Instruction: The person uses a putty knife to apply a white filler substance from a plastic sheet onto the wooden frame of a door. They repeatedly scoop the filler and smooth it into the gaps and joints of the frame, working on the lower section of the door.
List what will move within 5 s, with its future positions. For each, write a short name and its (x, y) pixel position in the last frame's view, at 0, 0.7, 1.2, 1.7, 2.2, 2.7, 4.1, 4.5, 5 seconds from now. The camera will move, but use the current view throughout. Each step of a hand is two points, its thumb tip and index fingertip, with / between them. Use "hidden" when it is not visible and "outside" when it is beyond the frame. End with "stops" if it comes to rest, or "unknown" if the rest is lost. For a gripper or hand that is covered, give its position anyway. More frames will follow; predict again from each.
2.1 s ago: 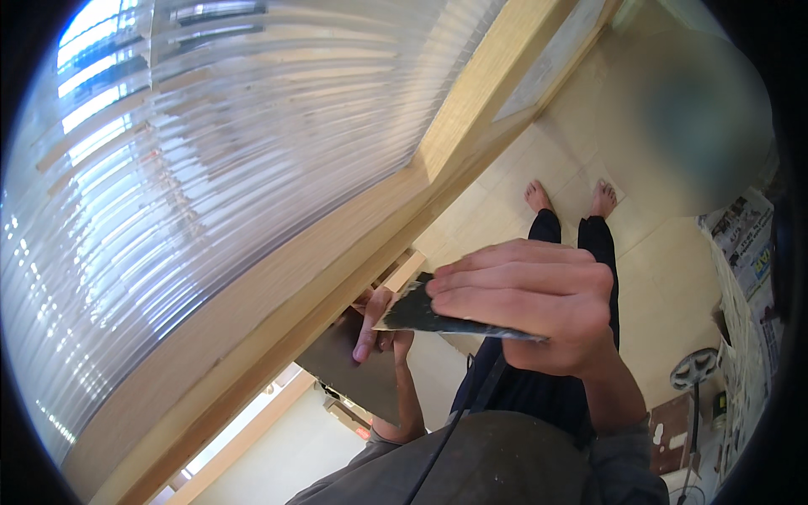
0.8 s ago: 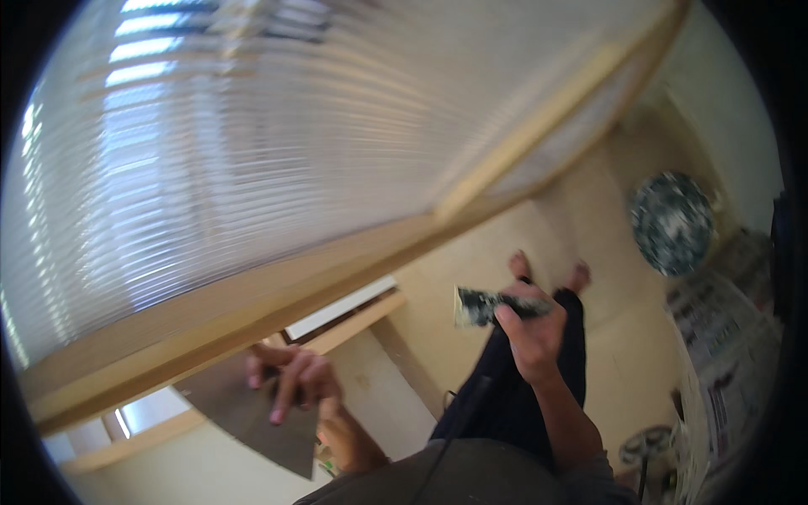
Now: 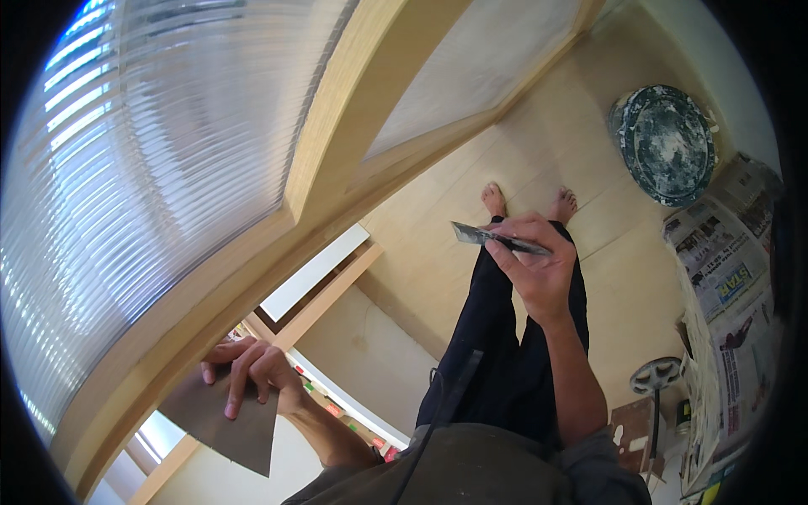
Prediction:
small dark putty knife: (499, 239) (375, 219) (397, 218) (393, 219) (498, 283) (502, 409) (437, 238) (392, 252) (382, 268)
flat metal scraper plate with filler: (230, 420) (246, 392) (244, 399) (244, 400) (323, 353) (402, 356) (277, 375) stops
left hand: (200, 368)/(211, 381) (221, 337)/(232, 351) (219, 342)/(230, 357) (218, 344)/(228, 358) (306, 327)/(322, 331) (352, 338)/(379, 324) (275, 328)/(284, 341) (264, 321)/(278, 333) (266, 324)/(282, 336)
right hand: (493, 245)/(495, 231) (389, 216)/(364, 207) (404, 218)/(377, 209) (396, 225)/(380, 211) (484, 294)/(480, 270) (506, 409)/(506, 397) (422, 243)/(409, 225) (384, 254)/(354, 224) (364, 269)/(346, 236)

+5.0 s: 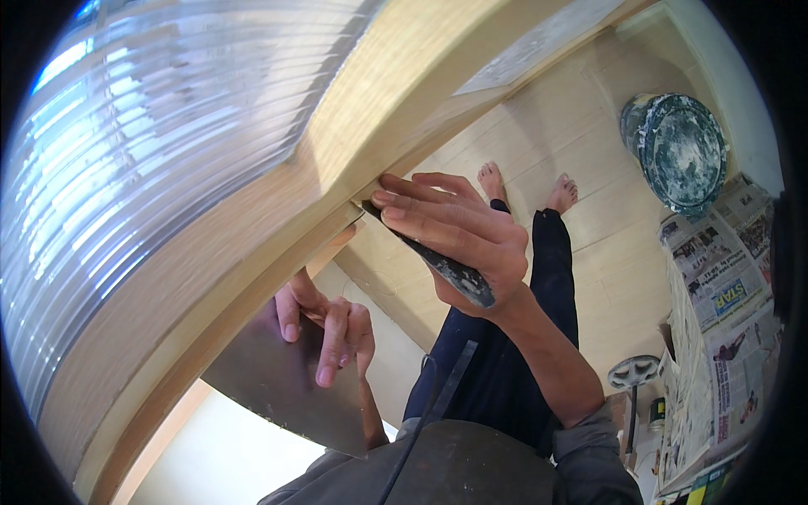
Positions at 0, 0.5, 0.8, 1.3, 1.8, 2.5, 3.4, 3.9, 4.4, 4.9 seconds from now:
small dark putty knife: (429, 256) (436, 256) (442, 235) (438, 244) (433, 252) (451, 243) (441, 227) (458, 208) (438, 219) (465, 216)
right hand: (402, 255)/(386, 213) (413, 250)/(388, 223) (422, 231)/(397, 206) (422, 236)/(390, 212) (417, 233)/(390, 208) (441, 245)/(403, 213) (424, 216)/(402, 202) (419, 224)/(399, 202) (413, 217)/(388, 209) (430, 235)/(411, 206)

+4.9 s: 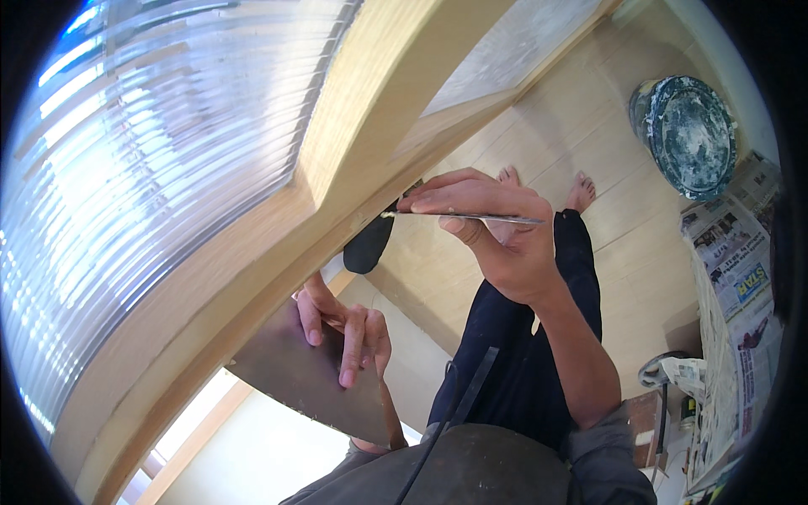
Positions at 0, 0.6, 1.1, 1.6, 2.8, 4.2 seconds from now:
small dark putty knife: (465, 216) (417, 263) (413, 251) (428, 244) (410, 254) (387, 267)
left hand: (284, 319)/(312, 336) (294, 325)/(318, 336) (296, 324)/(318, 333) (299, 333)/(318, 335) (292, 323)/(314, 330) (290, 324)/(308, 329)
right hand: (434, 236)/(412, 209) (413, 264)/(394, 235) (415, 246)/(398, 228) (442, 242)/(417, 218) (433, 255)/(399, 229) (420, 278)/(394, 246)

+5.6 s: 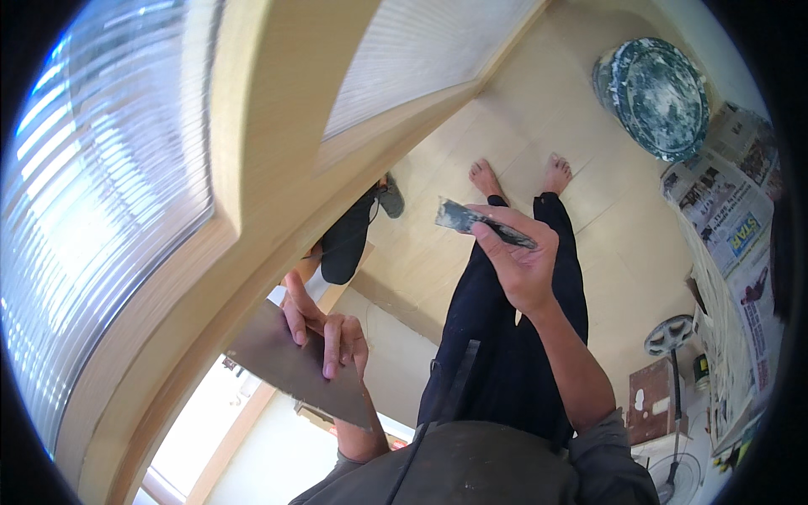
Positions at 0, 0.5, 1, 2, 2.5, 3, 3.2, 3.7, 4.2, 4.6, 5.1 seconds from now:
small dark putty knife: (485, 225) (540, 218) (551, 152) (550, 93) (526, 89) (497, 127) (488, 126) (462, 136) (452, 149) (462, 133) (456, 127)
flat metal scraper plate with filler: (300, 366) (327, 328) (364, 258) (411, 214) (422, 200) (424, 206) (420, 219) (422, 215) (419, 220) stops
left hand: (276, 322)/(297, 335) (308, 296)/(330, 306) (359, 239)/(368, 239) (391, 190)/(409, 195) (404, 188)/(422, 184) (400, 188)/(422, 192) (397, 202)/(417, 201) (403, 200)/(421, 197) (402, 207)/(422, 200) (398, 207)/(418, 201) (399, 198)/(416, 200)
right hand: (477, 233)/(469, 211) (536, 223)/(536, 208) (545, 156)/(547, 147) (554, 89)/(551, 83) (523, 94)/(519, 88) (489, 132)/(483, 121) (478, 132)/(472, 120) (460, 135)/(447, 123) (452, 146)/(440, 133) (466, 132)/(447, 122) (456, 125)/(441, 119)

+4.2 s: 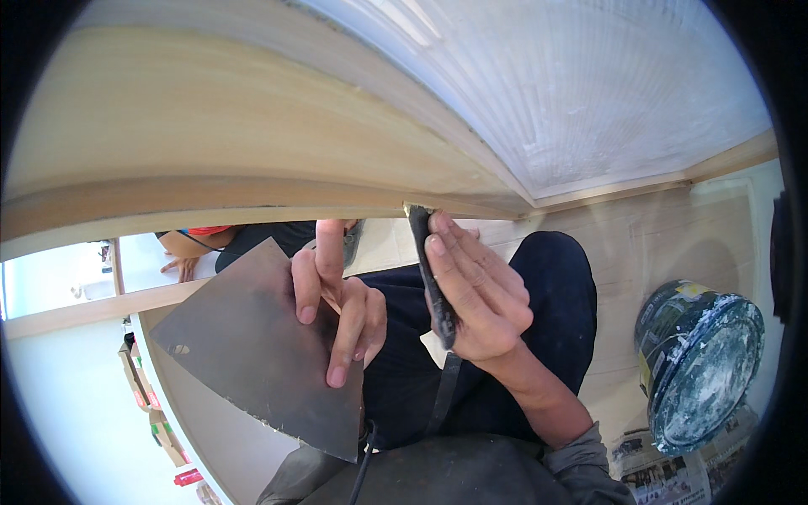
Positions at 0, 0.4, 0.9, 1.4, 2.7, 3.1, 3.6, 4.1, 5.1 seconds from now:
small dark putty knife: (431, 274) (471, 264) (472, 245) (461, 268) (464, 262) (424, 281) (460, 249) (491, 256) (397, 302)
flat metal scraper plate with filler: (265, 347) (263, 344) (262, 340) (265, 343) (263, 342) (265, 342) (261, 342) (263, 342) (276, 334)
left hand: (258, 301)/(301, 317) (255, 295)/(296, 314) (266, 283)/(294, 309) (263, 282)/(295, 311) (258, 278)/(291, 310) (259, 291)/(293, 312) (256, 279)/(288, 309) (254, 275)/(289, 306) (268, 284)/(302, 303)
right hand: (436, 268)/(435, 232) (479, 265)/(464, 224) (474, 240)/(457, 210) (469, 255)/(455, 228) (469, 254)/(458, 222) (428, 284)/(426, 242) (470, 244)/(450, 216) (478, 265)/(473, 224) (371, 301)/(385, 235)

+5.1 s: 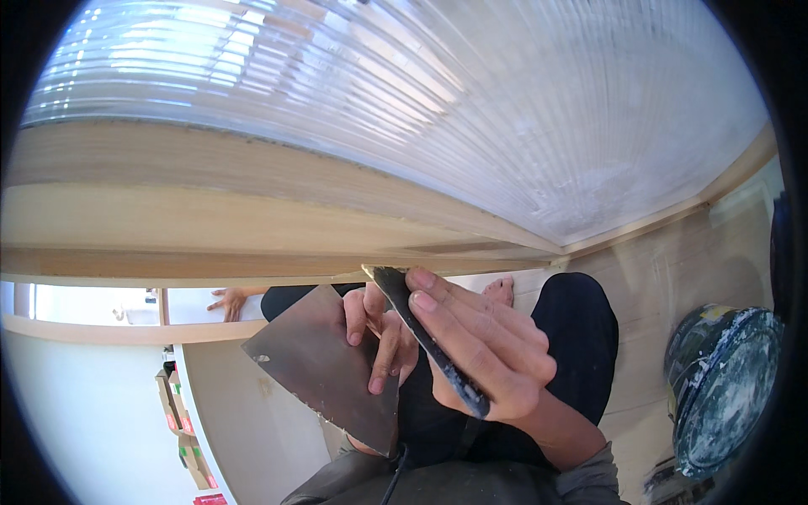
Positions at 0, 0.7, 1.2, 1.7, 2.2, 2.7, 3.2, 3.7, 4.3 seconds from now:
small dark putty knife: (425, 338) (412, 349) (371, 354) (413, 334) (413, 355) (364, 359) (359, 393) (389, 341) (356, 363)
right hand: (407, 338)/(417, 292) (402, 350)/(404, 299) (381, 336)/(366, 301) (391, 348)/(398, 284) (431, 338)/(396, 311) (382, 336)/(357, 297) (386, 361)/(356, 331) (389, 351)/(363, 291) (372, 340)/(343, 305)

